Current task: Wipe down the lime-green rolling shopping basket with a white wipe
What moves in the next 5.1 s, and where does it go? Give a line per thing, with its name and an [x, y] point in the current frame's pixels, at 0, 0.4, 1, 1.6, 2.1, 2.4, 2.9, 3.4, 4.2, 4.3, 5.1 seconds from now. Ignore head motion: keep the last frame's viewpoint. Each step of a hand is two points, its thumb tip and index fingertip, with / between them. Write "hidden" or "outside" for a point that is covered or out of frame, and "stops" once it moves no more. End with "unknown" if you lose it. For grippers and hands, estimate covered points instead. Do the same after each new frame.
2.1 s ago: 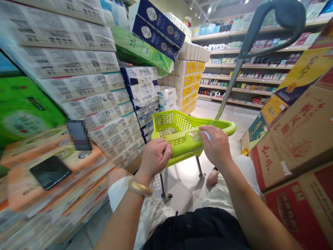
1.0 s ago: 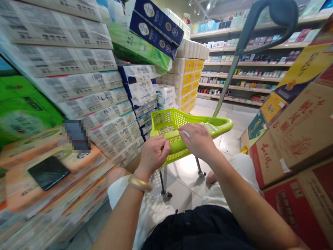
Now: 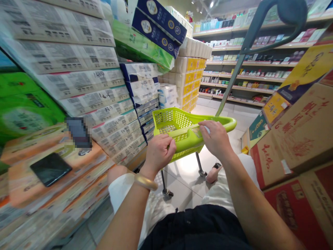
lime-green rolling shopping basket: [180, 133] [180, 133] [180, 133] [176, 131] [183, 131] [186, 130] [185, 131] stops
white wipe: [207, 129] [203, 130] [216, 129] [201, 135] [200, 137] [218, 133] [214, 134] [210, 136] [215, 136] [214, 137] [201, 137]
left hand: [174, 140]/[170, 153] [173, 141]/[169, 153] [162, 140]/[164, 149] [134, 134]/[136, 124] [182, 138]/[184, 127] [186, 141]/[186, 128] [184, 141]/[185, 130] [183, 142]/[185, 131] stops
right hand: [200, 126]/[196, 125] [198, 127]/[194, 125] [212, 125]/[207, 125] [197, 132]/[193, 131] [196, 134]/[194, 131] [213, 130]/[209, 127] [211, 130]/[206, 127] [207, 131]/[202, 129] [210, 131]/[206, 129] [203, 132]/[199, 130] [198, 135]/[195, 126]

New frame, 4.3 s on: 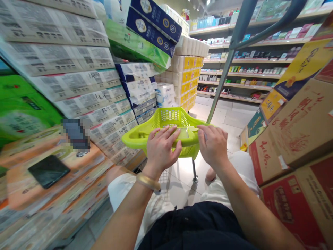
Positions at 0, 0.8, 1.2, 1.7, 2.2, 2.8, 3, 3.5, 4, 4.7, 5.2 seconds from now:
white wipe: [210, 135] [197, 135] [209, 133] [205, 134] [203, 137] [199, 137] [210, 134] [204, 136] [206, 136] [207, 137] [204, 138]
right hand: [199, 131]/[195, 129] [193, 133]/[191, 125] [206, 130]/[203, 127] [200, 129]/[198, 132] [198, 131]/[195, 134] [194, 131]/[191, 133] [204, 129]/[200, 131] [199, 130]/[195, 131] [197, 133]/[192, 133] [201, 132]/[196, 132] [197, 135]/[192, 133]

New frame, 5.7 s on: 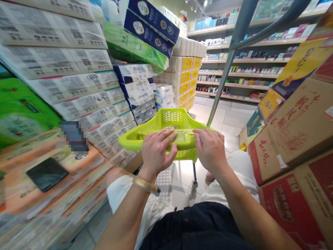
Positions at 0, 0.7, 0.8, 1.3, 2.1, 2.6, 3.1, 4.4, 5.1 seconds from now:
white wipe: [200, 140] [193, 140] [195, 139] [199, 139] [205, 139] [198, 141] hidden [186, 150] [190, 155]
left hand: [175, 144]/[178, 135] [174, 143]/[177, 134] [174, 144]/[177, 135] [174, 143]/[177, 134] [173, 144]/[177, 134] [173, 143]/[177, 135] [174, 144]/[178, 135] [176, 136]/[181, 128] [171, 137]/[175, 145]
right hand: [196, 134]/[192, 133] [191, 136]/[187, 135] [191, 136]/[188, 135] [191, 137]/[186, 134] [199, 135]/[195, 133] [195, 138]/[190, 136] [210, 130]/[204, 129] [182, 148]/[179, 144] [188, 159]/[182, 149]

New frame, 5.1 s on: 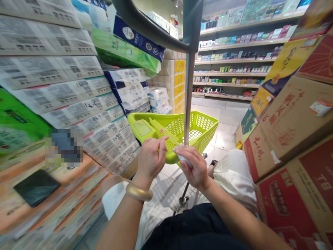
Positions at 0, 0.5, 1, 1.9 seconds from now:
lime-green rolling shopping basket: [176, 135] [173, 133] [170, 133] [164, 131]
white wipe: [184, 158] [181, 141] [178, 136] [176, 124]
left hand: [164, 141]/[169, 149] [170, 148]/[171, 153] [167, 149]/[165, 158] [165, 148]/[160, 159]
right hand: [181, 162]/[175, 153] [171, 138]/[177, 125] [169, 132]/[171, 121] [165, 121]/[172, 104]

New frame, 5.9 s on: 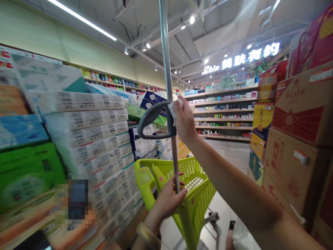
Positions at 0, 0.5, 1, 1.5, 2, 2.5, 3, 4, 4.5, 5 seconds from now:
lime-green rolling shopping basket: [185, 187] [188, 186] [188, 184] [188, 181] [191, 179] [187, 178] [184, 179] [179, 185] [180, 183] [182, 180]
white wipe: hidden [171, 175] [172, 171] [173, 175] [181, 186] [180, 186] [174, 190] [166, 201] [170, 207] [173, 198]
left hand: [187, 190]/[183, 175] [174, 182]/[175, 170] unknown

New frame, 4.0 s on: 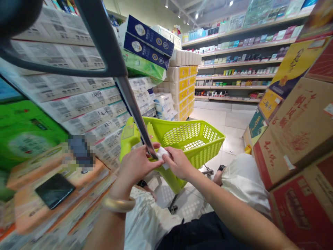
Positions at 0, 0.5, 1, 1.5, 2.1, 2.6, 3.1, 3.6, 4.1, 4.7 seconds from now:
white wipe: [163, 155] [166, 161] [169, 154] [170, 151] [175, 151] [181, 151] [174, 152] [169, 152] [163, 151] [167, 151]
right hand: [162, 155]/[159, 155] [151, 165]/[150, 155] [162, 152]/[155, 144] [171, 153]/[165, 149] [175, 159]/[171, 145] [180, 159]/[178, 144] [178, 160]/[171, 146] [174, 159]/[165, 147] [169, 160]/[160, 148] [172, 158]/[164, 147]

